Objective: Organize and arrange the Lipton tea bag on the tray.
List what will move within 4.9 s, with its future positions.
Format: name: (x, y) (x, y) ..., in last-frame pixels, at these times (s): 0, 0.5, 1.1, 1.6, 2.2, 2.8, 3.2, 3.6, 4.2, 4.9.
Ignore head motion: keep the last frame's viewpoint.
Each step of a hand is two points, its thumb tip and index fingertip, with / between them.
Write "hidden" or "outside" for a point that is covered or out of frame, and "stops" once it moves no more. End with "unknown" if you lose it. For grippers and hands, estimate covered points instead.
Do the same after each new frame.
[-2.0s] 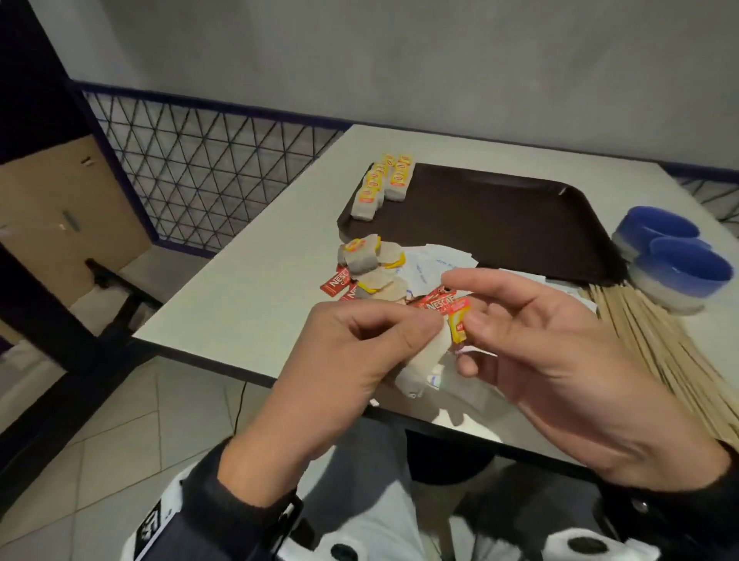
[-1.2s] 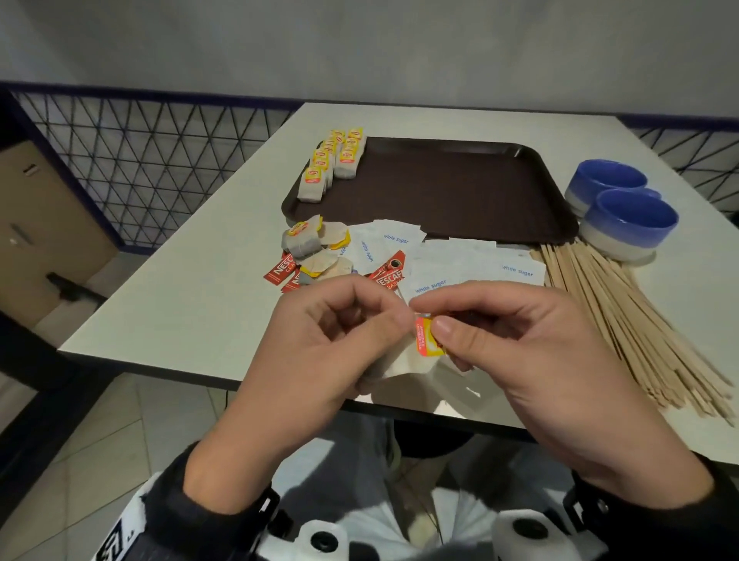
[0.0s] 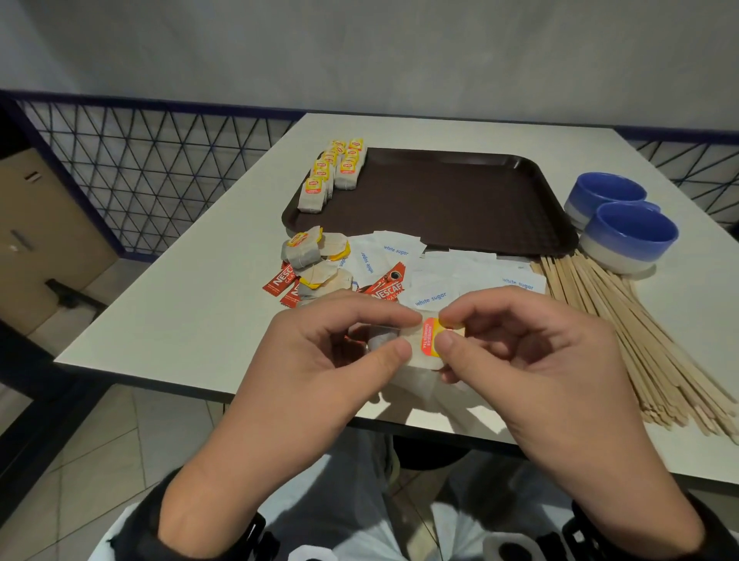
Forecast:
Lipton tea bag: (418, 344) (422, 329) (398, 338) (341, 332) (307, 195) (340, 185) (335, 179) hidden hidden (291, 172)
left hand: (408, 352)/(421, 330) (409, 353)/(420, 347) (390, 346)/(396, 347) (347, 326)/(340, 278) (237, 275)/(230, 266) (226, 284)/(223, 283) (212, 276)/(225, 276) (239, 277)/(227, 276) (231, 282)/(224, 275) (242, 281)/(239, 277)
right hand: (433, 345)/(441, 329) (437, 331)/(446, 313) (419, 338)/(416, 324) (361, 325)/(351, 285) (313, 194)/(332, 198) (351, 180)/(352, 175) (329, 161)/(342, 161) (288, 255)/(294, 247) (292, 224)/(307, 219) (303, 248)/(307, 245)

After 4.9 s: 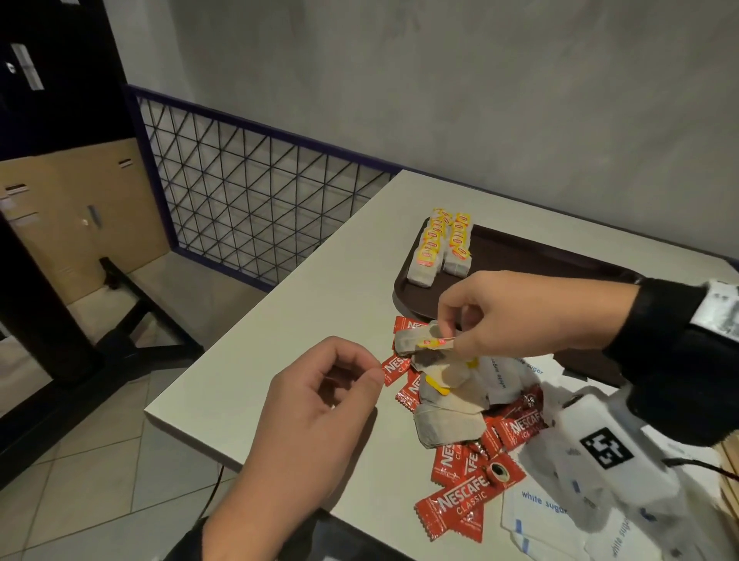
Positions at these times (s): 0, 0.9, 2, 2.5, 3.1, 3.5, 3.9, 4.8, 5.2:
Lipton tea bag: (448, 353) (411, 413) (408, 353) (462, 276) (458, 263) (451, 263) stops
Lipton tea bag: (411, 341) (411, 341) (411, 341) (411, 341) (411, 341) (411, 341) (399, 341) (385, 347) (475, 266)
left hand: (379, 376)/(383, 375) (407, 392)/(399, 352) (371, 374)/(348, 316) (384, 384)/(381, 369) (382, 391)/(383, 374) (384, 386)/(384, 370) (380, 384)/(383, 372) (389, 374)/(395, 358) (385, 388)/(379, 353)
right hand: (442, 346)/(447, 343) (395, 384)/(396, 383) (416, 332)/(416, 333) (472, 263)/(475, 267) (460, 267)/(463, 263) (466, 252)/(470, 243) (434, 349)/(399, 334) (398, 329)/(391, 330) (476, 258)/(485, 265)

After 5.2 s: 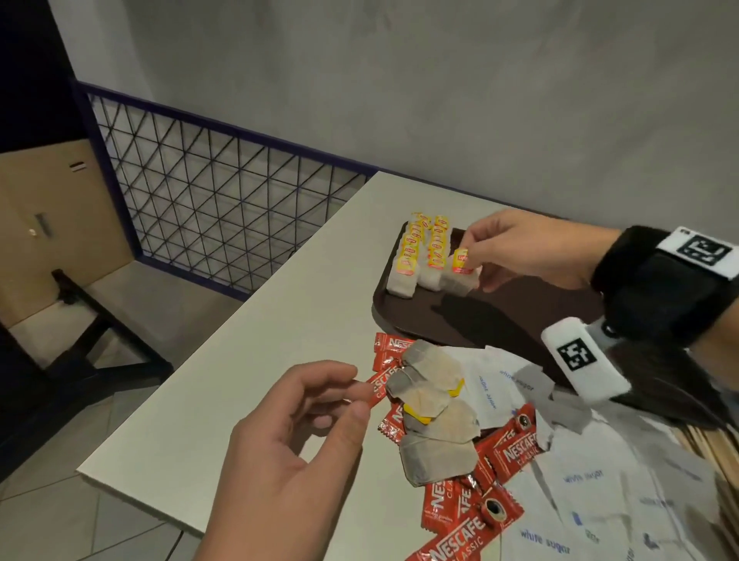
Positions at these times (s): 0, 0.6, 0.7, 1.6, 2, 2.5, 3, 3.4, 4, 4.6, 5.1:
Lipton tea bag: (461, 274) (437, 284) stops
Lipton tea bag: (435, 365) (435, 365) (435, 365) (437, 361) (440, 359) (385, 433) (385, 462) (400, 448) (378, 443) (368, 442) (367, 451)
Lipton tea bag: (419, 396) (419, 396) (419, 396) (409, 385) (376, 391) (363, 402) (355, 438) (371, 420) (365, 399) (354, 394) (353, 411)
left hand: (368, 427)/(360, 383) (371, 425)/(372, 401) (371, 425)/(371, 401) (423, 462)/(439, 402) (369, 406)/(379, 394) (360, 411)/(334, 352) (358, 417)/(333, 347) (357, 423)/(339, 359) (354, 421)/(351, 375) (334, 402)/(331, 363) (344, 419)/(336, 364)
right hand: (461, 265)/(471, 273) (450, 256)/(456, 252) (443, 274)/(440, 262) (448, 380)/(440, 385) (460, 332)/(438, 334) (380, 392)/(342, 359) (374, 427)/(334, 408) (391, 401)/(373, 390) (380, 402)/(353, 365) (371, 409)/(325, 343) (367, 400)/(330, 344)

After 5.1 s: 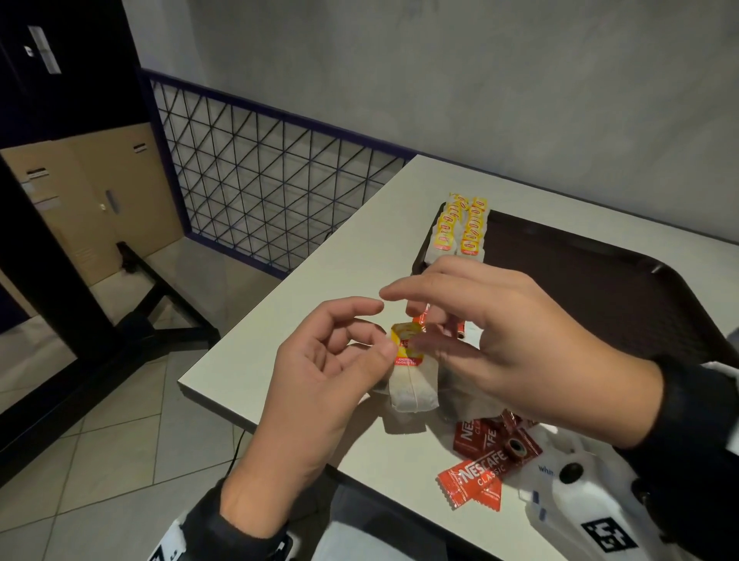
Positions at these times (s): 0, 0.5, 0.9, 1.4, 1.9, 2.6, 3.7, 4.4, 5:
Lipton tea bag: (412, 374) (432, 322) (445, 267) (442, 260) (435, 260) (441, 264) stops
Lipton tea bag: (396, 353) (414, 318) hidden hidden hidden hidden hidden hidden hidden
pair of Lipton tea bags: (469, 393) (469, 393) (469, 393) (469, 393) (469, 393) (458, 397) (409, 348) (410, 375) (419, 379)
left hand: (392, 351)/(385, 310) (390, 350)/(374, 305) (392, 345)/(384, 325) (379, 351)/(385, 332) (379, 347)/(384, 332) (479, 433)/(469, 378) (414, 340)/(420, 366) (404, 352)/(436, 379) (414, 358)/(439, 389)
right hand: (410, 339)/(382, 292) (436, 307)/(435, 309) (450, 262)/(455, 255) (444, 255)/(454, 245) (441, 269)/(444, 244) (487, 406)/(473, 389) (436, 351)/(429, 328) (443, 341)/(429, 335) (434, 347)/(425, 334)

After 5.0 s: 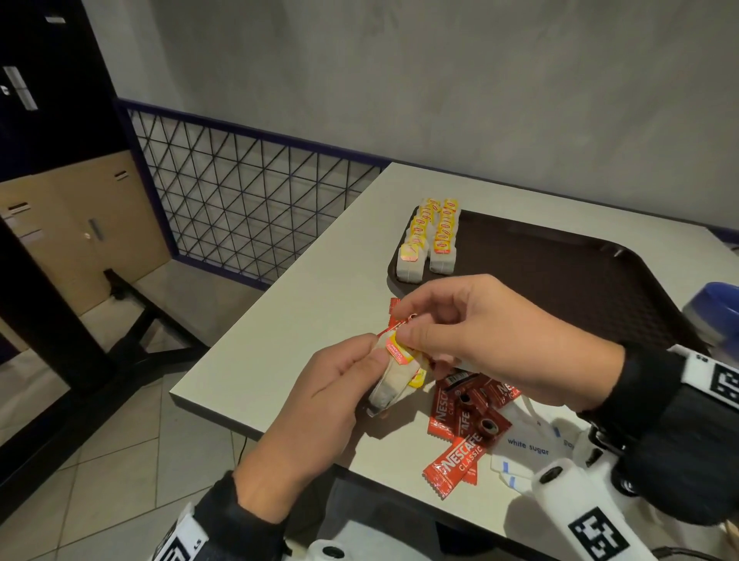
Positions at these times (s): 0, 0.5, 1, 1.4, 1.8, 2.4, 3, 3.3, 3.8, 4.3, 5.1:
pair of Lipton tea bags: (395, 370) (387, 359) (377, 350) (377, 351) (380, 344) (384, 351) (381, 354) (384, 355) (376, 349) (376, 354) (375, 340)
left hand: (384, 349)/(408, 376) (381, 341)/(386, 353) (367, 334)/(383, 342) (372, 333)/(383, 347) (359, 330)/(379, 338) (367, 340)/(382, 360) (376, 341)/(388, 350) (378, 340)/(391, 348) (367, 334)/(389, 343) (365, 341)/(381, 356) (355, 331)/(377, 336)

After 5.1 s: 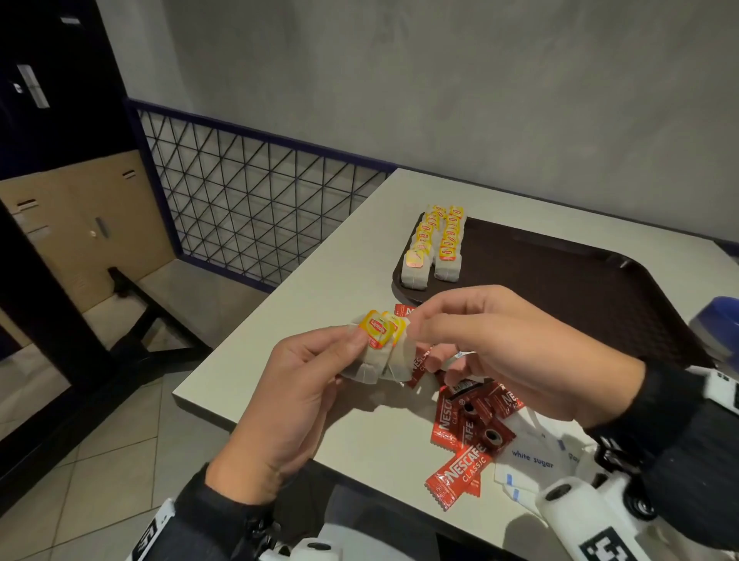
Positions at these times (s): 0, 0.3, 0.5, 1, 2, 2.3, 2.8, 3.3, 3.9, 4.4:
pair of Lipton tea bags: (381, 347) (372, 335) (374, 338) (401, 344) (376, 349) (379, 348) (404, 331) (452, 279) (443, 282) (442, 279)
left hand: (360, 337)/(382, 343) (353, 325)/(375, 328) (355, 329)/(375, 331) (340, 323)/(362, 326) (364, 334)/(384, 331) (361, 334)/(387, 339) (367, 342)/(370, 309) (367, 349)/(382, 333) (373, 357)/(389, 344) (376, 362)/(394, 353)
right hand: (409, 336)/(405, 343) (404, 387)/(390, 377) (421, 359)/(404, 355) (413, 333)/(414, 340) (390, 339)/(380, 327) (385, 330)/(382, 305) (403, 318)/(412, 316) (458, 268)/(453, 262) (450, 288)/(448, 273) (443, 298)/(451, 263)

